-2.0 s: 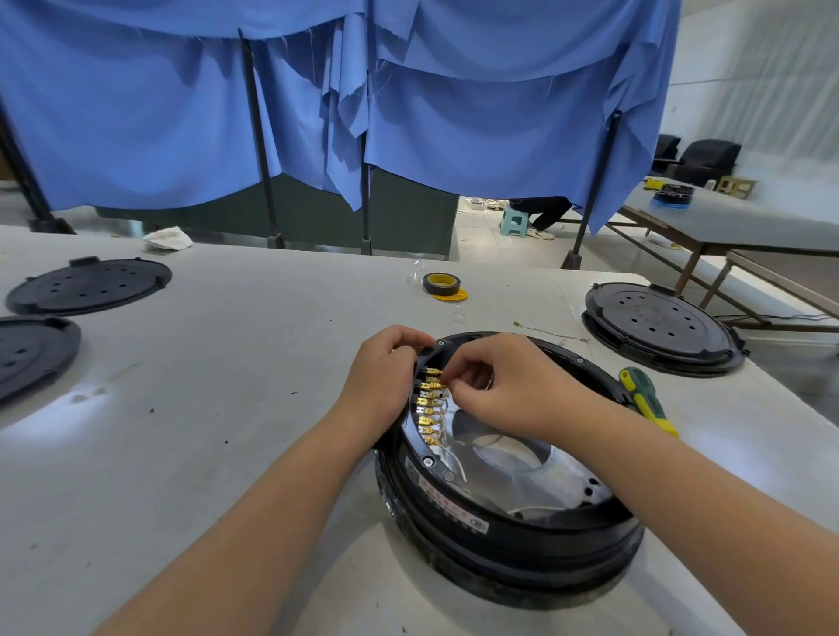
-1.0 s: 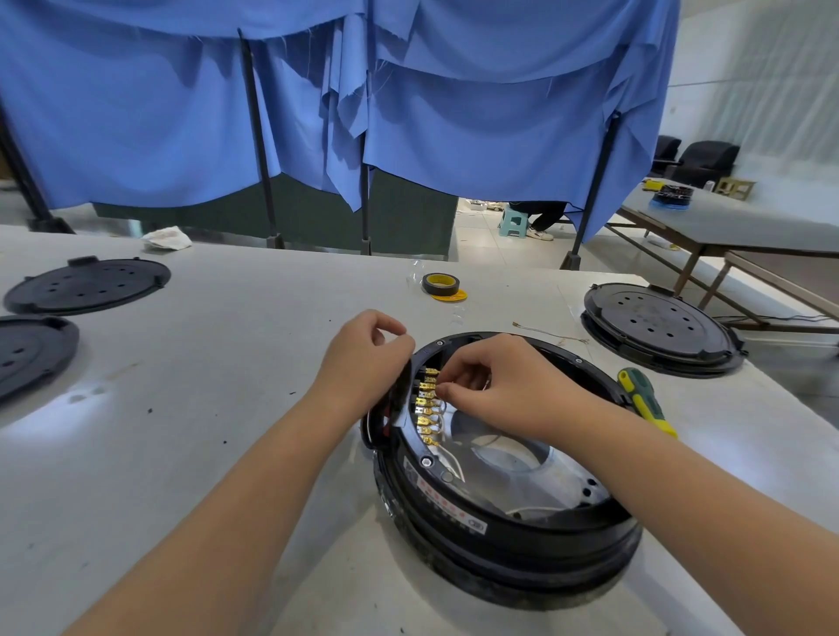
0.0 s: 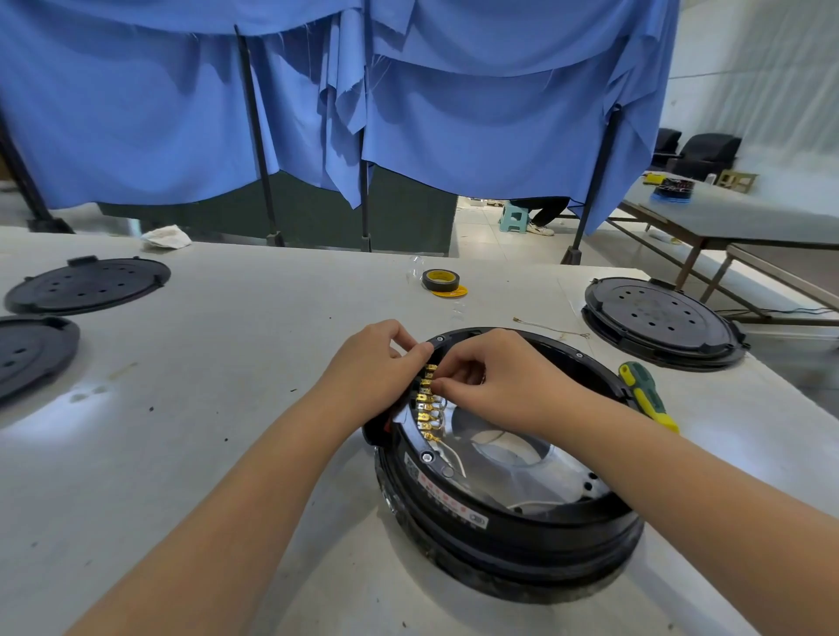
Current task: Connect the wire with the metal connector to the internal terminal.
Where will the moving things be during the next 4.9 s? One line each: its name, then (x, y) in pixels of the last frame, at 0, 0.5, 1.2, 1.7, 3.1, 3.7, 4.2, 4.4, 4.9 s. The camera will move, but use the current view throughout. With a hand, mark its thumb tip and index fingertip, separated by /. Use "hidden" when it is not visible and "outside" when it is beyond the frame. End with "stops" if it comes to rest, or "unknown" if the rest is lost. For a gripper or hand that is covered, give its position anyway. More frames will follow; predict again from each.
white wire with brass connector: (434, 375) (433, 375) (466, 377) (466, 377) (466, 377) (466, 377) (466, 377) hidden hidden
white wire with brass connector: hidden hidden hidden hidden (517, 296) (454, 345) (453, 351) (438, 388) (441, 392)
left hand: (432, 341)/(418, 354) (432, 341)/(419, 353) (428, 339)/(415, 357) (427, 338)/(411, 356) (432, 331)/(418, 340) (435, 325)/(437, 344) (431, 331)/(417, 355) (424, 352)/(382, 377) (426, 352)/(375, 389)
right hand: (435, 381)/(432, 389) (433, 381)/(430, 387) (518, 309)/(514, 318) (556, 343)/(537, 339) (532, 287)/(519, 294) (467, 341)/(460, 345) (448, 348)/(451, 350) (432, 380)/(434, 387) (438, 394)/(435, 400)

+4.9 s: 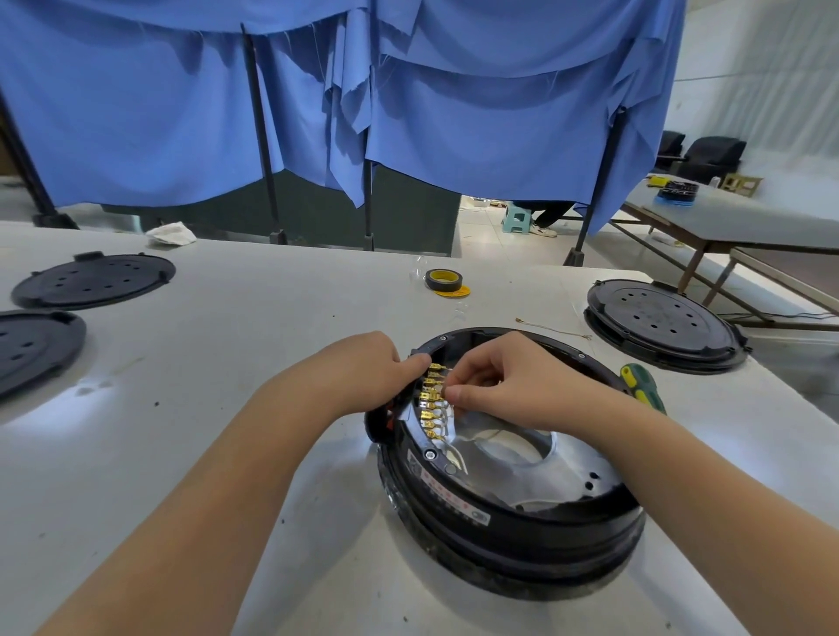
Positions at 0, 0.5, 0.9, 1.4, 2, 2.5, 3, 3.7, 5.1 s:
round black appliance base housing: (510, 462) (509, 462) (509, 461) (509, 460) (509, 462) (509, 462) (509, 462) (514, 461) (474, 469)
white wire with brass connector: (443, 391) (439, 391) (437, 390) (435, 389) (434, 389) (434, 388) (432, 388) (471, 394) hidden
left hand: (429, 351)/(379, 387) (427, 350)/(379, 384) (426, 350)/(383, 384) (426, 350)/(383, 384) (425, 350)/(384, 382) (424, 350)/(383, 382) (423, 348)/(382, 382) (435, 343)/(442, 324) (409, 340)/(417, 336)
right hand: (441, 392)/(438, 398) (437, 390)/(436, 395) (435, 393)/(433, 395) (434, 393)/(433, 397) (429, 391)/(430, 396) (429, 392)/(429, 396) (429, 389)/(425, 396) (532, 319)/(512, 316) (518, 341)/(514, 339)

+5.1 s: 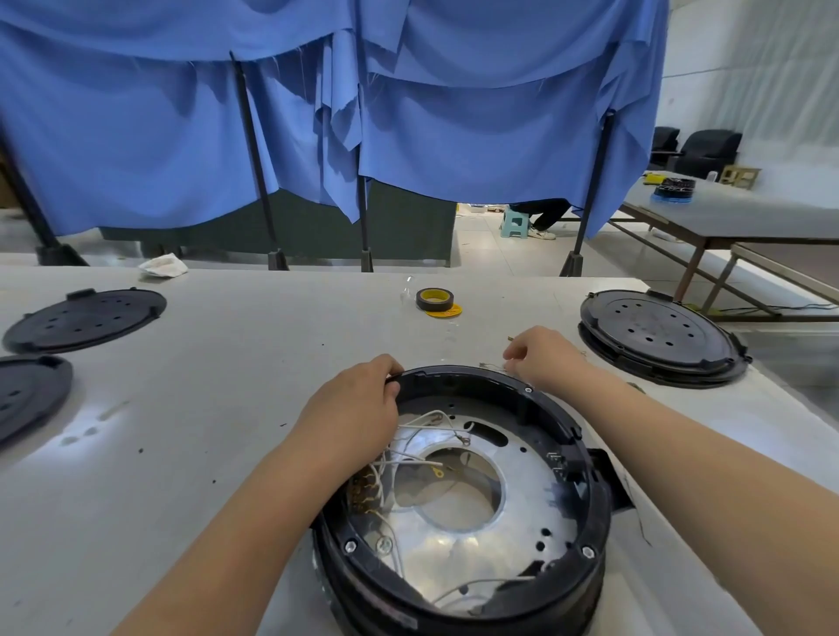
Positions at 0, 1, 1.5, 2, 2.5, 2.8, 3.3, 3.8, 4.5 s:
round black appliance base housing: (463, 509) (511, 521) (515, 526) (515, 525) (518, 525) (515, 526) (514, 525) (513, 524) (466, 513)
white wire with brass connector: (501, 366) (431, 427) (443, 478) (435, 480) (445, 483) (444, 482) (438, 482) (435, 484) (419, 462)
left hand: (393, 374)/(402, 367) (430, 388)/(441, 373) (421, 380)/(450, 373) (420, 382)/(449, 375) (420, 381)/(449, 374) (421, 381)/(450, 376) (420, 378)/(454, 374) (420, 378)/(452, 378) (404, 382)/(419, 385)
right hand: (509, 363)/(506, 360) (426, 436)/(421, 427) (439, 492)/(433, 489) (425, 494)/(428, 491) (433, 502)/(438, 495) (429, 497)/(434, 491) (424, 500)/(433, 495) (420, 495)/(425, 494) (526, 403)/(517, 403)

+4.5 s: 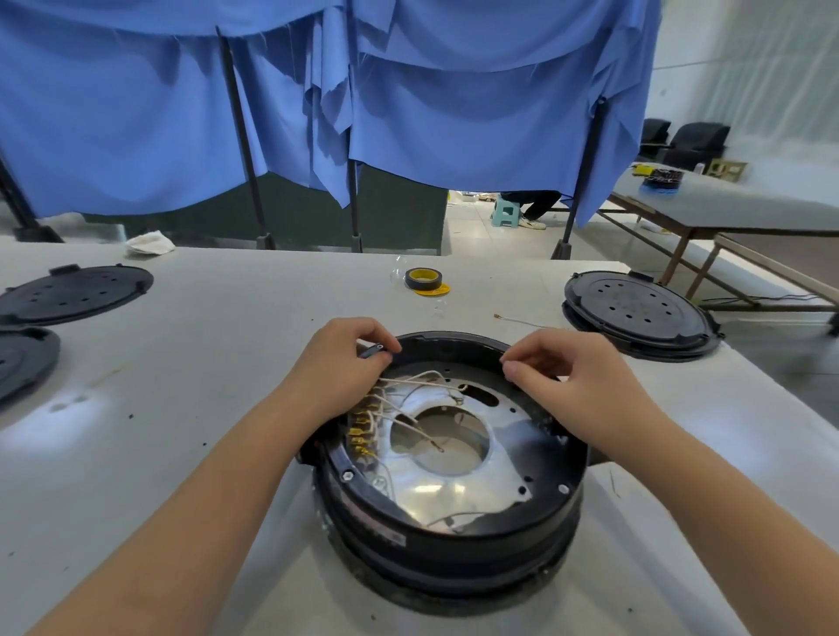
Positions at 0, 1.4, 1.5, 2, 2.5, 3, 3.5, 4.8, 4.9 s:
round black appliance base housing: (448, 469) (431, 461) stops
white wire with brass connector: (527, 323) (520, 321) (519, 321) (481, 339) (471, 358) (467, 382) (481, 372) (510, 404) (511, 404)
left hand: (391, 350)/(406, 352) (490, 431)/(475, 384) (490, 432)/(475, 385) (482, 356)/(484, 331) (465, 332)/(470, 341) (464, 346)/(469, 352) (471, 369)/(489, 374) (494, 399)/(526, 408) (496, 401)/(525, 409)
right hand: (507, 366)/(498, 365) (519, 345)/(522, 356) (522, 329)/(524, 336) (498, 355)/(494, 361) (481, 380)/(478, 385) (505, 346)/(485, 361) (520, 338)/(489, 363) (531, 336)/(502, 357) (531, 337)/(503, 356)

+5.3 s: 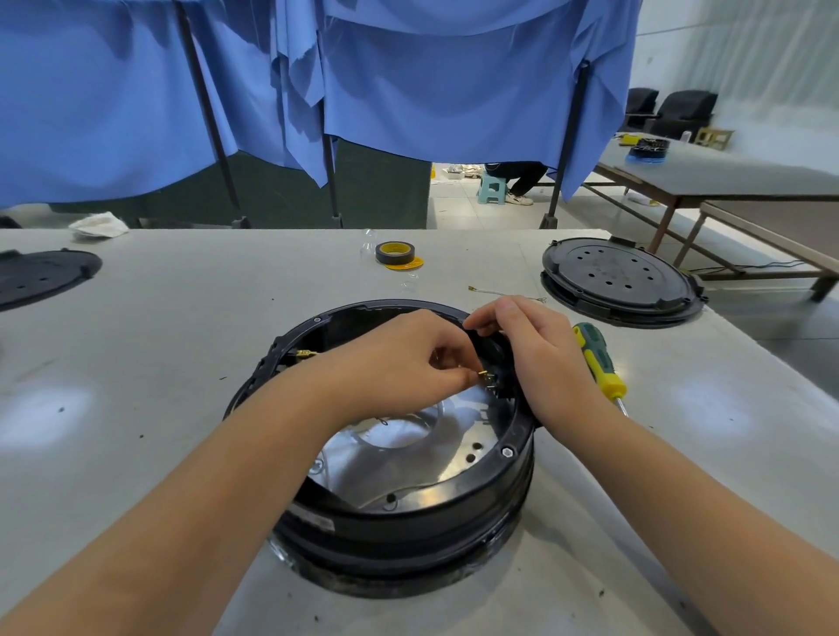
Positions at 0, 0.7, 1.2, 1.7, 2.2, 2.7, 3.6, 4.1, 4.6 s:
left hand: (480, 373)/(487, 383) (481, 372)/(490, 384) (479, 374)/(481, 384) (474, 374)/(480, 384) (492, 400)/(479, 390) (468, 449)/(466, 472) (485, 415)/(465, 400) (489, 389)/(489, 430) (503, 368)/(498, 419)

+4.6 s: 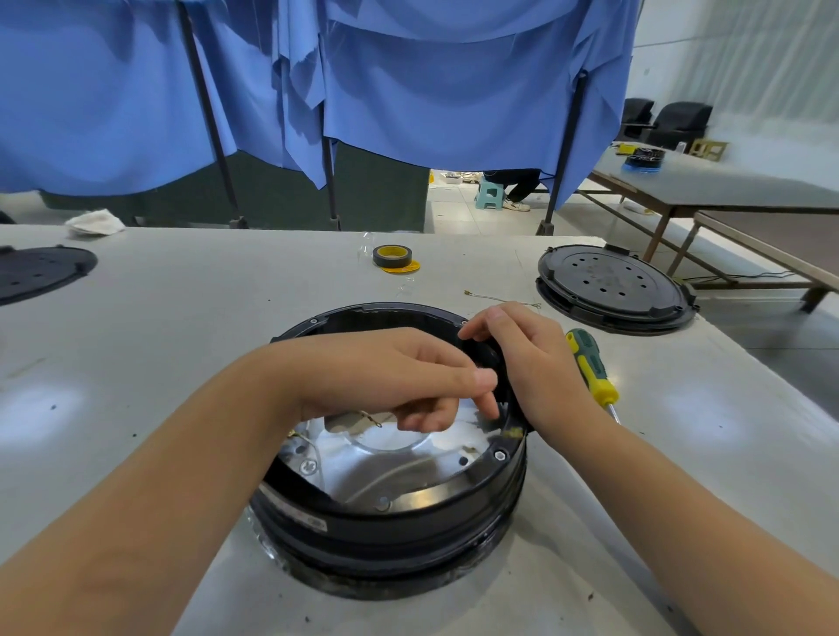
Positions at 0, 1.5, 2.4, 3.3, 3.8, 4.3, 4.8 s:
left hand: (497, 372)/(492, 422) (476, 384)/(471, 398) (472, 370)/(467, 373) (489, 352)/(457, 372) (474, 379)/(462, 327) (479, 383)/(461, 343) (478, 384)/(456, 357)
right hand: (490, 313)/(461, 336) (490, 313)/(460, 335) (482, 315)/(455, 341) (487, 313)/(458, 336) (520, 288)/(505, 285) (498, 297)/(499, 286) (503, 304)/(504, 311)

